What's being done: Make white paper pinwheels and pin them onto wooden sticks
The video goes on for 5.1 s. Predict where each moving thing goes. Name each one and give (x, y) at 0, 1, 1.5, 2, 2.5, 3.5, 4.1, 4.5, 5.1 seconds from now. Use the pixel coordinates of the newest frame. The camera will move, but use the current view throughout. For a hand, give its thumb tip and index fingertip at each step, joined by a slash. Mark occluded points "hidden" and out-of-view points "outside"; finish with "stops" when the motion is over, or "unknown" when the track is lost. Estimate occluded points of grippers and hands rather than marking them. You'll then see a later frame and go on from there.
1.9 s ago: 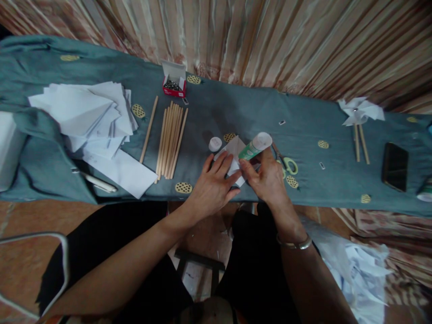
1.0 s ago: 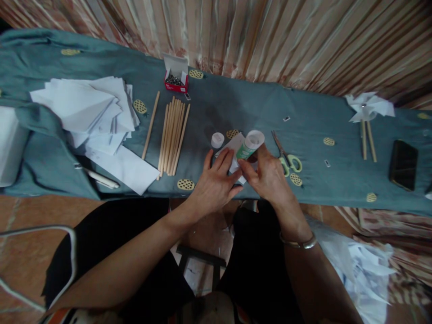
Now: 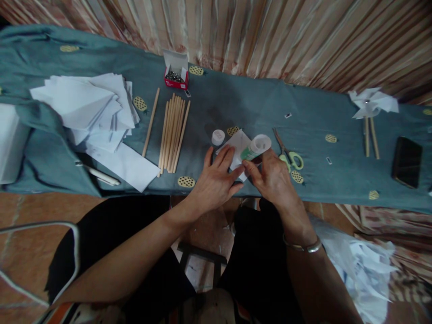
green and white glue stick: (254, 149) (258, 146) (256, 142) (253, 141) (251, 144) (267, 146) (304, 135) (285, 136) (279, 135)
white glue stick cap: (218, 137) (218, 137) (218, 137) (218, 137) (218, 137) (218, 137) (218, 137) (220, 136) (237, 139)
left hand: (242, 186)/(244, 167) (242, 187)/(246, 167) (241, 186)/(245, 166) (242, 186)/(245, 167) (243, 186)/(243, 167) (242, 186)/(245, 167) (243, 175)/(251, 155) (219, 142)/(225, 128) (244, 147)/(235, 134)
right hand: (245, 161)/(248, 152) (246, 158)/(252, 147) (244, 154)/(250, 146) (242, 153)/(247, 147) (241, 156)/(245, 147) (257, 154)/(262, 145) (303, 130)/(295, 136) (288, 133)/(281, 138) (277, 133)/(274, 136)

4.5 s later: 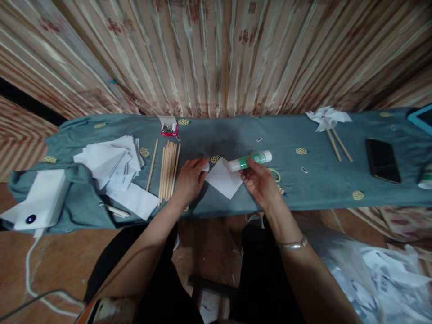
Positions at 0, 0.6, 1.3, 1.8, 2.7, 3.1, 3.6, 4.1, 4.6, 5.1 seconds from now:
green and white glue stick: (250, 160) (244, 161) (235, 165) (215, 158) (207, 161) stops
white glue stick cap: (206, 167) (214, 168) (214, 171) (196, 165) (193, 168) stops
left hand: (206, 171)/(209, 160) (219, 174)/(214, 164) (219, 176)/(213, 166) (206, 168)/(201, 160) (223, 192)/(225, 189) (223, 195)/(226, 193) stops
right hand: (248, 159)/(248, 163) (239, 161)/(241, 162) (230, 163)/(230, 166) (221, 166)/(223, 164) (238, 189)/(231, 182) (232, 193)/(230, 190) (231, 190)/(229, 190) (231, 190)/(230, 190) (231, 190)/(227, 186) (230, 191)/(223, 187)

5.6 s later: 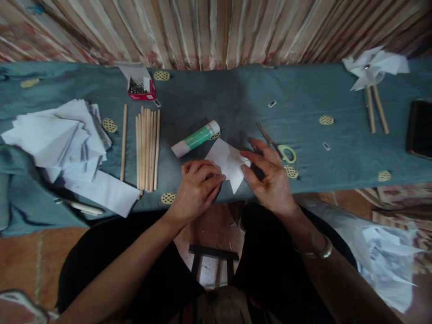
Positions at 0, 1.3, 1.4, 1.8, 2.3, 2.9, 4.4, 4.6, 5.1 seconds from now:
white paper pinwheel sheet: (227, 164) (226, 174) (225, 173) (223, 173) (223, 174) (223, 173) (227, 176) (225, 179) (221, 175)
left hand: (219, 183)/(226, 178) (222, 199)/(226, 194) (222, 198)/(226, 190) (222, 199)/(227, 194) (222, 199)/(226, 194) (221, 199)/(227, 195) (210, 191)/(216, 188) (210, 191)/(217, 184) (218, 197)/(222, 192)
right hand: (243, 168)/(237, 157) (233, 187)/(232, 187) (232, 184)/(230, 185) (229, 181)/(228, 183) (229, 181)/(227, 182) (228, 182)/(223, 179) (245, 174)/(237, 163) (243, 179)/(236, 172) (239, 189)/(233, 178)

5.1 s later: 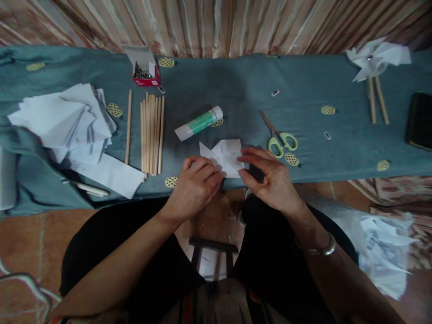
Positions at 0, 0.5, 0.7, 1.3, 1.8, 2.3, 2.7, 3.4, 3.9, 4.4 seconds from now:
left hand: (221, 181)/(224, 176) (215, 182)/(222, 178) (215, 184)/(223, 180) (220, 185)/(227, 179) (220, 186)/(226, 180) (221, 186)/(226, 181) (221, 186)/(226, 181) (220, 182)/(226, 175) (208, 171)/(215, 165) (221, 182)/(223, 179)
right hand: (242, 172)/(236, 162) (236, 177)/(233, 175) (233, 174)/(231, 174) (230, 166)/(227, 168) (228, 166)/(227, 167) (228, 167)/(226, 166) (228, 167)/(220, 165) (233, 174)/(219, 166) (245, 164)/(233, 155) (245, 170)/(234, 161)

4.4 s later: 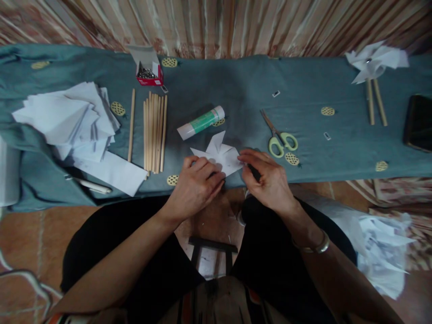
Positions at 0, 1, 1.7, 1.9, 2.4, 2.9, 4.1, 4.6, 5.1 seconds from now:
white paper pinwheel sheet: (220, 157) (223, 164) (222, 164) (222, 163) (222, 163) (221, 163) (218, 163) (221, 166) (216, 165)
left hand: (222, 181)/(224, 177) (220, 190)/(225, 183) (222, 189)/(227, 185) (223, 190)/(227, 184) (222, 189)/(227, 183) (223, 189)/(228, 184) (208, 174)/(213, 168) (201, 163)/(206, 157) (202, 166)/(204, 146)
right hand: (246, 169)/(236, 160) (233, 172)/(232, 173) (231, 169)/(226, 171) (230, 169)/(226, 171) (230, 170)/(228, 172) (230, 171)/(223, 168) (228, 177)/(216, 167) (240, 172)/(232, 156) (229, 164)/(232, 149)

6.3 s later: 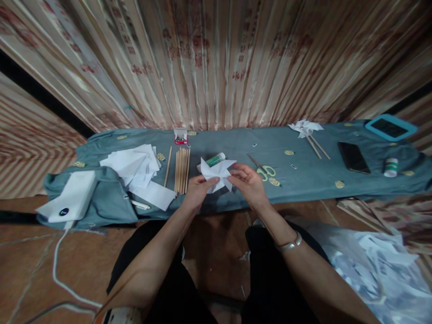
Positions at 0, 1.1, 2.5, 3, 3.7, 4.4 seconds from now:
white paper pinwheel sheet: (218, 175) (213, 173) (181, 162) (181, 162) (181, 160) (195, 160)
left hand: (223, 178)/(219, 177) (216, 175)/(215, 175) (186, 161)/(189, 163) (185, 160)/(189, 162) (185, 159)/(188, 161) (201, 160)/(199, 160)
right hand: (226, 177)/(232, 167) (223, 172)/(224, 165) (173, 138)/(175, 136) (178, 141)/(177, 141) unknown

